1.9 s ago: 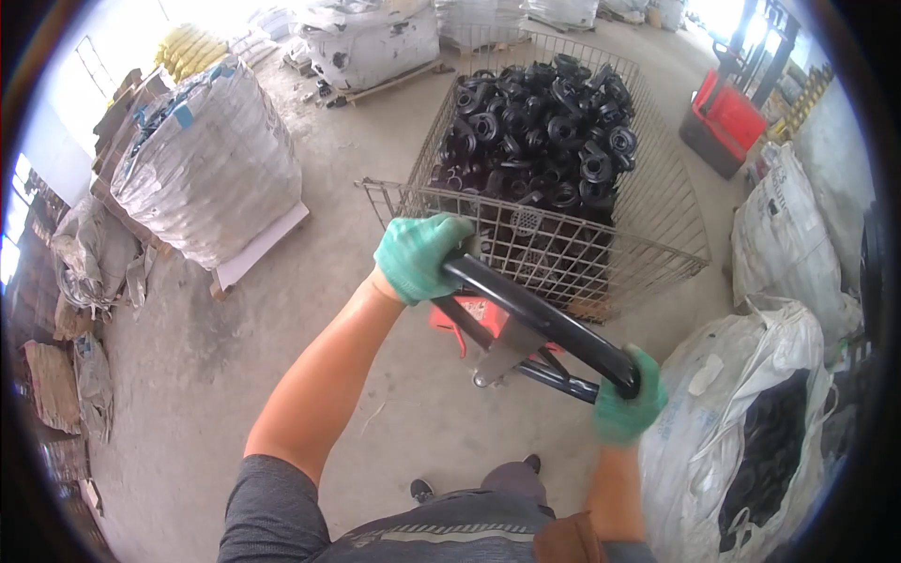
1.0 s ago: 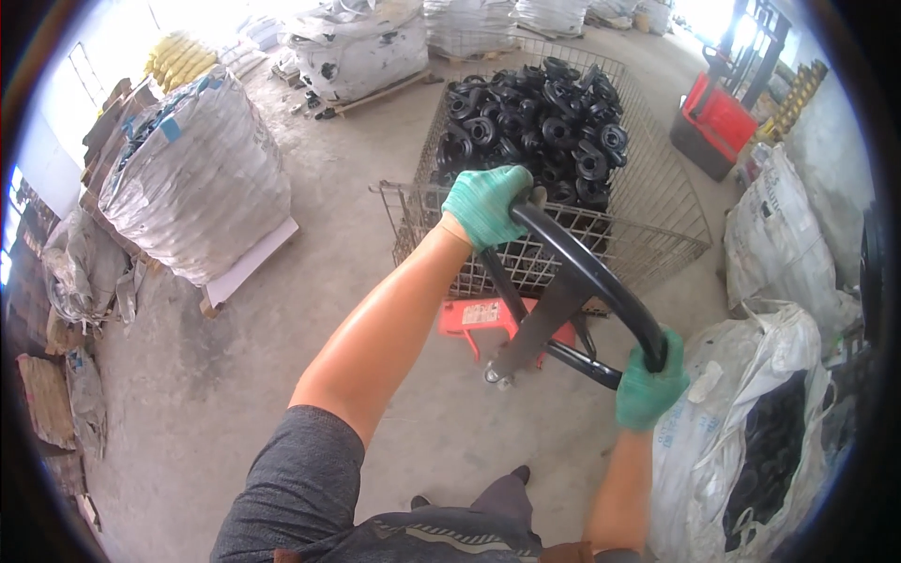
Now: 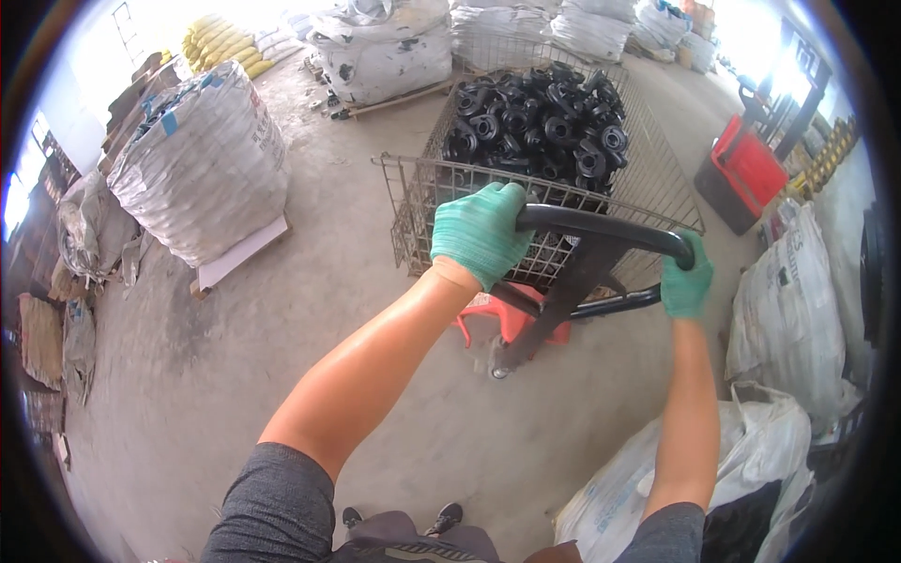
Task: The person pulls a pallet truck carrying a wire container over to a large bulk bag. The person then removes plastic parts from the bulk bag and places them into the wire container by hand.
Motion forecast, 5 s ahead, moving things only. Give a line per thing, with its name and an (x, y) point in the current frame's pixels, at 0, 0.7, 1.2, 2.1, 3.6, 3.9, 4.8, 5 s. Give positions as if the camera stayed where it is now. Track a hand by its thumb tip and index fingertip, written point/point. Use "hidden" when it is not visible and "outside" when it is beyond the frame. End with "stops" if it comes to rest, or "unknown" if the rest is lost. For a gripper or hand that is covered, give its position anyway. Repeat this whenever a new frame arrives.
red pallet truck with black handle: (512, 318) (504, 240) (483, 185) (430, 140) outside stops
wire mesh container of black parts: (535, 169) (520, 107) (497, 77) (467, 66) (539, 168) stops
left hand: (526, 220)/(519, 208) (501, 145)/(494, 138) (463, 102)/(458, 91) (457, 104)/(460, 101) outside (328, 2)/outside outside outside
right hand: (667, 246)/(674, 235) (610, 140)/(607, 130) (566, 98)/(562, 90) (578, 115)/(578, 108) (432, 116)/(437, 121) (419, 116)/(420, 121) (554, 5)/(558, 8) outside

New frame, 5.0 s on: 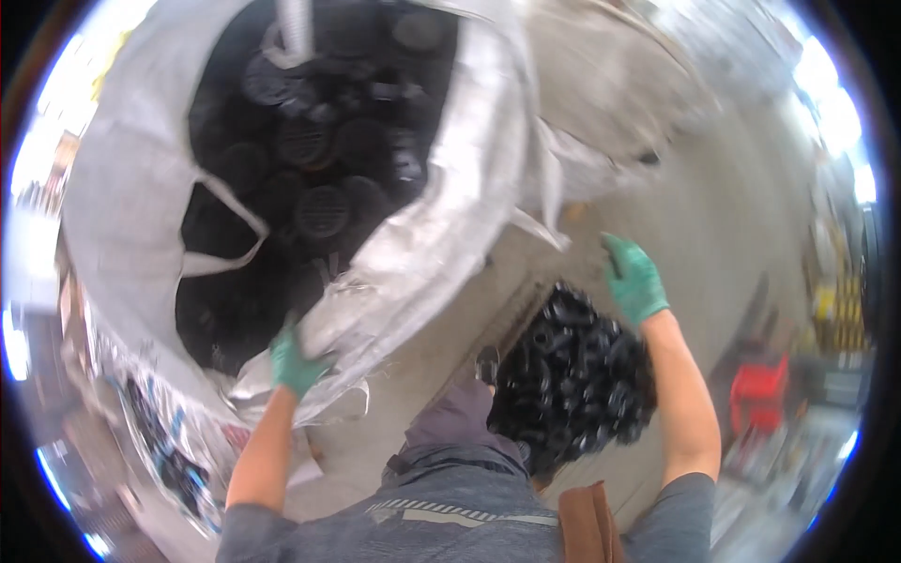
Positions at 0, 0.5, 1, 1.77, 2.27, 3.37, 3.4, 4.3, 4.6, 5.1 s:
round black perforated plastic part: hidden hidden hidden hidden hidden hidden hidden (333, 63) (365, 320) hidden
left hand: (337, 358)/(295, 311) (359, 355)/(316, 323) (351, 360)/(307, 328) (346, 329)/(326, 301) (349, 66)/(312, 87) (336, 133)/(321, 144) (333, 116)/(318, 135) (322, 74)/(314, 54) (359, 325)/(341, 315) (325, 281)/(300, 274)
right hand: (614, 262)/(605, 235) (465, 199)/(439, 174) (463, 50)/(446, 4) (474, 39)/(465, 1) (466, 41)/(459, 1) (465, 34)/outside (455, 39)/(449, 2) (463, 42)/(455, 1) (464, 40)/(459, 1) (468, 40)/(464, 0)

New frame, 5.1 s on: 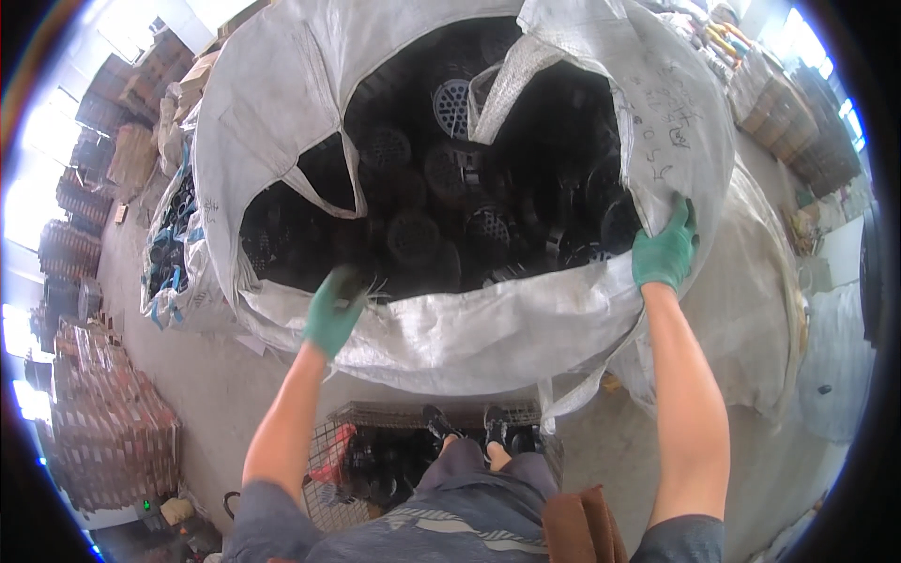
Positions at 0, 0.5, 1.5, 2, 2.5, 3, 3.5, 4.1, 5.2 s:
round black perforated plastic part: (455, 108) (454, 116) (362, 287) hidden hidden hidden hidden hidden hidden
round black perforated plastic part: (450, 170) (450, 170) (450, 170) (450, 170) (466, 159) (313, 365) hidden hidden hidden
left hand: (364, 297)/(354, 270) (459, 97)/(451, 82) (346, 290)/(330, 258) (371, 290)/(370, 272) (485, 155)/(477, 159) (300, 369)/(298, 338) (392, 269)/(378, 242) (498, 147)/(473, 120) (382, 312)/(388, 297)

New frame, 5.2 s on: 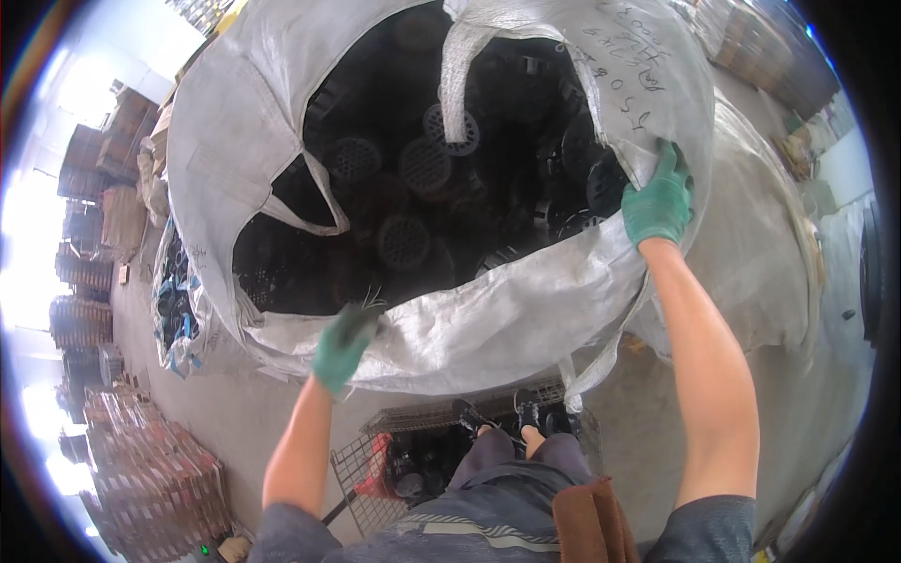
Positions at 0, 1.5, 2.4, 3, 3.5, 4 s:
round black perforated plastic part: (452, 129) hidden (361, 336) hidden hidden hidden
left hand: (376, 326)/(380, 310) (360, 393)/(359, 385) (359, 352)/(337, 305) (465, 244)/(449, 192) (473, 205)/(471, 182) (520, 166)/(525, 162)

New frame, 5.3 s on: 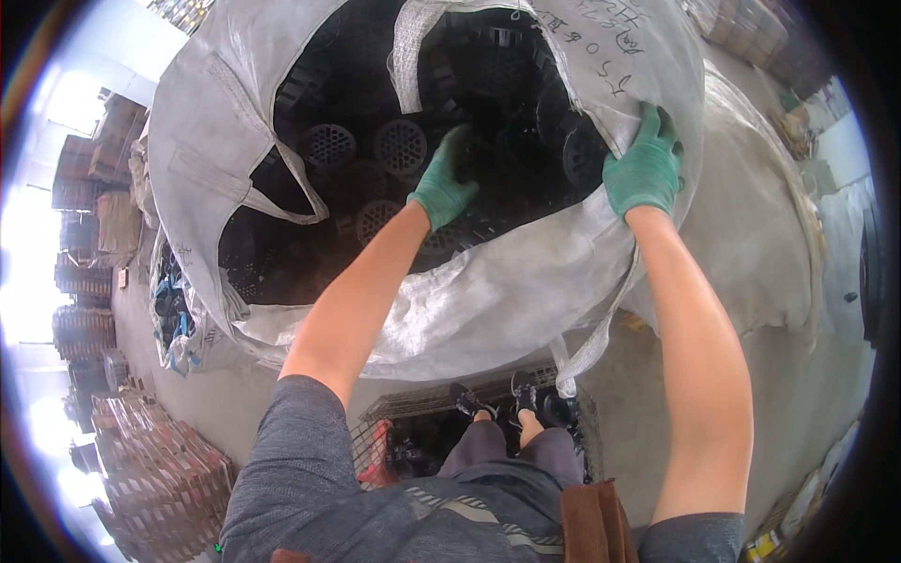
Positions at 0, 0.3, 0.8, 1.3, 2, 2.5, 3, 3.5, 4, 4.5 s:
round black perforated plastic part: hidden hidden (422, 231) (317, 288) hidden hidden hidden hidden hidden hidden
round black perforated plastic part: hidden hidden hidden hidden hidden hidden hidden (462, 168) (293, 308) (363, 506)
left hand: (476, 182)/(472, 128) (488, 160)/(483, 130) (432, 221)/(427, 212) (305, 306)/(303, 258) (361, 480)/(344, 467) (413, 237)/(433, 225) (416, 234)/(416, 208) (472, 180)/(467, 154) (303, 330)/(291, 313) (367, 489)/(362, 474)
right hand: (616, 152)/(647, 102) (620, 151)/(650, 101) (622, 151)/(649, 102) (626, 147)/(653, 99) (632, 134)/(661, 92) (631, 139)/(656, 95) (626, 149)/(651, 100) (630, 149)/(654, 101) (631, 144)/(655, 100) (633, 137)/(658, 93)

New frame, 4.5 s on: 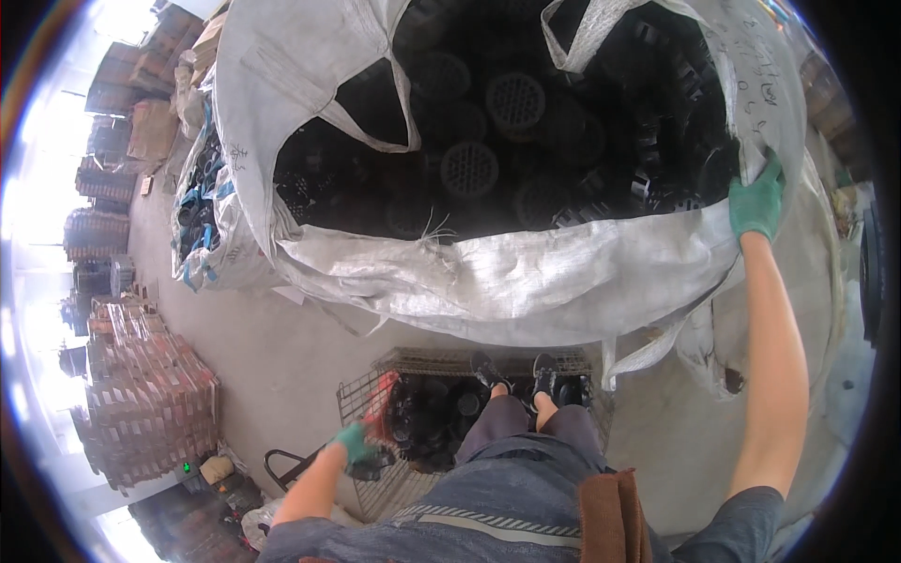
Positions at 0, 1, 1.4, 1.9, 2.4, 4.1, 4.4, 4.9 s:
round black perforated plastic part: hidden hidden (437, 198) (407, 213) (369, 224) hidden hidden hidden
left hand: (380, 444)/(377, 427) (450, 206)/(475, 170) (439, 211)/(455, 179) (409, 233)/(415, 217) (367, 244)/(371, 215) (421, 185)/(424, 171) (440, 160)/(422, 122) (414, 159)/(425, 139)
right hand: (742, 173)/(771, 145) (744, 182)/(772, 150) (746, 180)/(774, 150) (744, 172)/(771, 145) (747, 173)/(774, 146) (760, 170)/(783, 147) (757, 182)/(783, 154) (749, 176)/(775, 147)

